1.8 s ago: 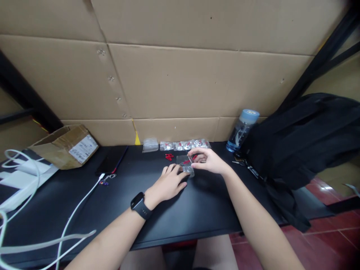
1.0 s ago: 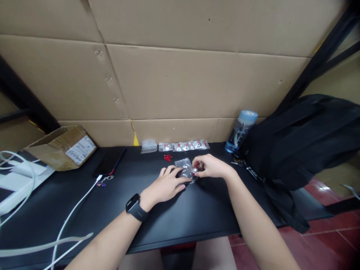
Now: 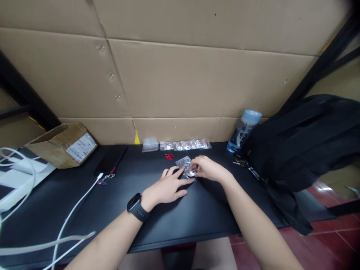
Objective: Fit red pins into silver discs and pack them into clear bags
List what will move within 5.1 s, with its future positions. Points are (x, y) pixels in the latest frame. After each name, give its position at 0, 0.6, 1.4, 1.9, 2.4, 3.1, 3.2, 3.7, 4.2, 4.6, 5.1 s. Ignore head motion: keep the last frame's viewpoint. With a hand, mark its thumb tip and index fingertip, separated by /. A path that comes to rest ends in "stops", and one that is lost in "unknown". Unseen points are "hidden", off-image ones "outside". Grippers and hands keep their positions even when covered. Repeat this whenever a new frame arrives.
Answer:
small clear plastic bag: (185, 167) (185, 172) (184, 165) (185, 170) (183, 167) (182, 148) (179, 143) (173, 144) hidden hidden hidden
pair of silver discs with red pins: (192, 171) (186, 164) (186, 164) (186, 169) (183, 167) (183, 148) (179, 143) (173, 144) hidden hidden hidden
silver disc: hidden hidden hidden hidden hidden hidden hidden (203, 159) (202, 158) (201, 158) (186, 157)
left hand: (186, 192)/(194, 181) (179, 183)/(183, 176) (178, 167)/(176, 172) (185, 172)/(183, 168) (175, 168)/(178, 158) (164, 157)/(165, 154) (163, 159)/(165, 156) (166, 162)/(169, 159) (167, 162)/(167, 164) (175, 164)/(175, 165) (176, 161)/(177, 162)
right hand: (196, 176)/(192, 170) (189, 171)/(187, 165) (191, 165)/(194, 170) (190, 172)/(184, 167) (190, 169)/(185, 161) (185, 150)/(186, 146) (183, 144)/(183, 139) (179, 149)/(174, 148) (203, 165)/(200, 156) (203, 163)/(201, 156) (188, 164)/(187, 154)

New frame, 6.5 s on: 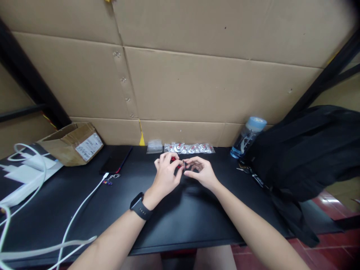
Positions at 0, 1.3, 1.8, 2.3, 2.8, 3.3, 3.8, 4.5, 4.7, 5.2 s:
silver disc: (184, 167) (184, 171) (183, 177) (183, 177) (183, 177) (183, 177) (183, 177) (183, 177) (183, 177) (185, 167)
silver disc: hidden hidden (205, 164) (204, 162) (198, 165) (186, 163) (184, 164) (183, 167) (179, 167) (180, 162)
red pin: (183, 167) (186, 171) (183, 176) (183, 176) (183, 176) (183, 176) hidden hidden hidden (189, 165)
red pin: hidden hidden hidden (174, 161) (176, 162) (183, 164) (181, 164) (186, 167) (183, 166) (176, 161)
left hand: (181, 167)/(183, 167) (186, 172)/(186, 173) (174, 169)/(178, 167) (171, 163)/(174, 160) (175, 162)/(178, 161) (183, 164)/(185, 165) (183, 164)/(184, 166) (186, 170)/(186, 166) (182, 167)/(183, 166) (177, 161)/(178, 162)
right hand: (185, 175)/(187, 163) (189, 168)/(189, 168) (206, 168)/(204, 163) (205, 166)/(205, 160) (199, 169)/(199, 163) (187, 170)/(189, 161) (185, 172)/(187, 163) (188, 166)/(188, 169) stops

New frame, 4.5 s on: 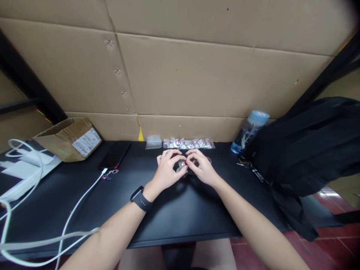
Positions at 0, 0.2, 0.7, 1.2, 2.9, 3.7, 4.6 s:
silver disc: (183, 173) (183, 173) (184, 162) (186, 162) (196, 157) (194, 157) (197, 153)
silver disc: (182, 163) (178, 162) (179, 158) (184, 162) (194, 157) (193, 156) (196, 153)
red pin: hidden hidden (188, 161) (188, 162) (200, 157) (199, 157) (201, 154)
red pin: (185, 162) (181, 162) (175, 156) (181, 161) (190, 157) (188, 156) (192, 153)
small clear plastic bag: hidden hidden hidden hidden hidden (153, 143) (162, 147)
left hand: (185, 165)/(185, 161) (181, 162)/(182, 162) (176, 156)/(177, 157) (183, 161)/(181, 161) (194, 193)/(189, 188) (151, 149)/(153, 147) (165, 156)/(165, 158)
right hand: (187, 161)/(187, 164) (186, 163)/(185, 162) (185, 162)/(185, 163) (186, 160)/(185, 155) (194, 161)/(193, 149) (193, 162)/(192, 151) (196, 158)/(196, 148)

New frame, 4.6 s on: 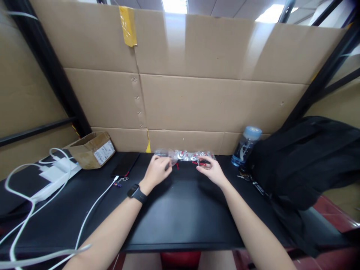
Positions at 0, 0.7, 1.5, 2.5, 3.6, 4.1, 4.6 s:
silver disc: (199, 163) (204, 173) (202, 175) (193, 169) (188, 174) (217, 157) (219, 157)
silver disc: (197, 163) (202, 173) (201, 175) (193, 169) (188, 174) (217, 157) hidden
red pin: (202, 164) (207, 171) (204, 175) hidden hidden hidden hidden
small clear plastic bag: (168, 157) (192, 174) (191, 172) (191, 175) (188, 173) (217, 157) (221, 160)
left hand: (170, 165)/(171, 167) (192, 191)/(196, 182) (191, 192)/(198, 185) (190, 191)/(190, 181) (183, 175)/(184, 165) (178, 169)/(179, 165) (176, 172)/(180, 165)
right hand: (197, 168)/(198, 158) (205, 178)/(200, 168) (199, 183)/(199, 175) (197, 184)/(196, 179) (191, 178)/(190, 167) (221, 159)/(221, 152) (220, 162)/(218, 161)

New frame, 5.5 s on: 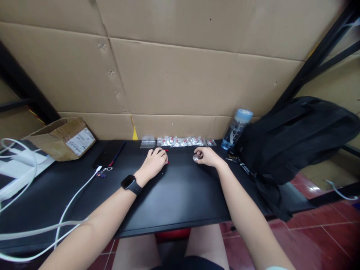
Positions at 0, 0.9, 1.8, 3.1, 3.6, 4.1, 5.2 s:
silver disc: (196, 157) (174, 155) (173, 162) (172, 169) stops
silver disc: hidden hidden hidden (193, 163) (192, 166) (173, 156) (175, 157)
red pin: (167, 160) (172, 156) (176, 160) (171, 167) (171, 167) (171, 167) hidden
red pin: hidden hidden hidden (166, 153) (168, 153) (170, 156) (173, 158)
left hand: (168, 160)/(166, 164) (173, 156)/(174, 157) (177, 165)/(177, 160) (166, 153)/(165, 155) (167, 152)/(167, 155) (173, 156)/(174, 158) (173, 157)/(174, 158)
right hand: (197, 162)/(194, 154) (174, 162)/(175, 153) (176, 159)/(177, 161) (194, 168)/(190, 160) (197, 173)/(189, 165) (175, 164)/(173, 150) (177, 158)/(177, 160)

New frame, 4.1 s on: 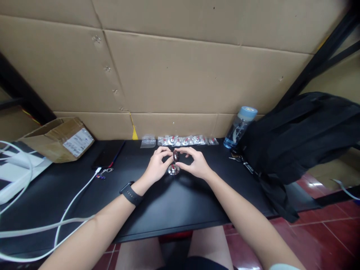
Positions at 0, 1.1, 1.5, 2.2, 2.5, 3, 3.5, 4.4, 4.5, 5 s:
silver disc: (173, 170) (173, 170) (173, 170) (171, 171) (175, 161) (174, 159) (176, 159) (184, 165) stops
silver disc: (175, 156) (177, 157) (175, 162) (167, 155) (171, 158) (174, 159) (175, 159) (183, 165) stops
red pin: (173, 168) hidden hidden (173, 167) (178, 160) (179, 157) (180, 159) (186, 161) (186, 162) (187, 165)
red pin: (172, 156) (175, 159) (178, 159) (165, 156) (167, 156) (170, 158) (172, 160) hidden hidden hidden
small clear plastic bag: (148, 142) (148, 142) (148, 142) (148, 142) (148, 142) (148, 142) (147, 141) (169, 158) (169, 158) (174, 160)
left hand: (175, 156)/(176, 158) (175, 157)/(176, 158) (176, 163)/(178, 159) (165, 154)/(165, 156) (168, 157)/(168, 157) (172, 159)/(173, 159) (157, 153)/(156, 147) (167, 182)/(176, 171) (167, 181)/(177, 167) (172, 184)/(180, 173)
right hand: (177, 165)/(176, 150) (179, 158)/(179, 160) (181, 159)/(179, 160) (174, 171)/(173, 169) (177, 161)/(177, 162) (175, 160)/(177, 151) (175, 167)/(176, 155) (185, 170)/(184, 165) (185, 171)/(184, 165) (183, 174)/(185, 170)

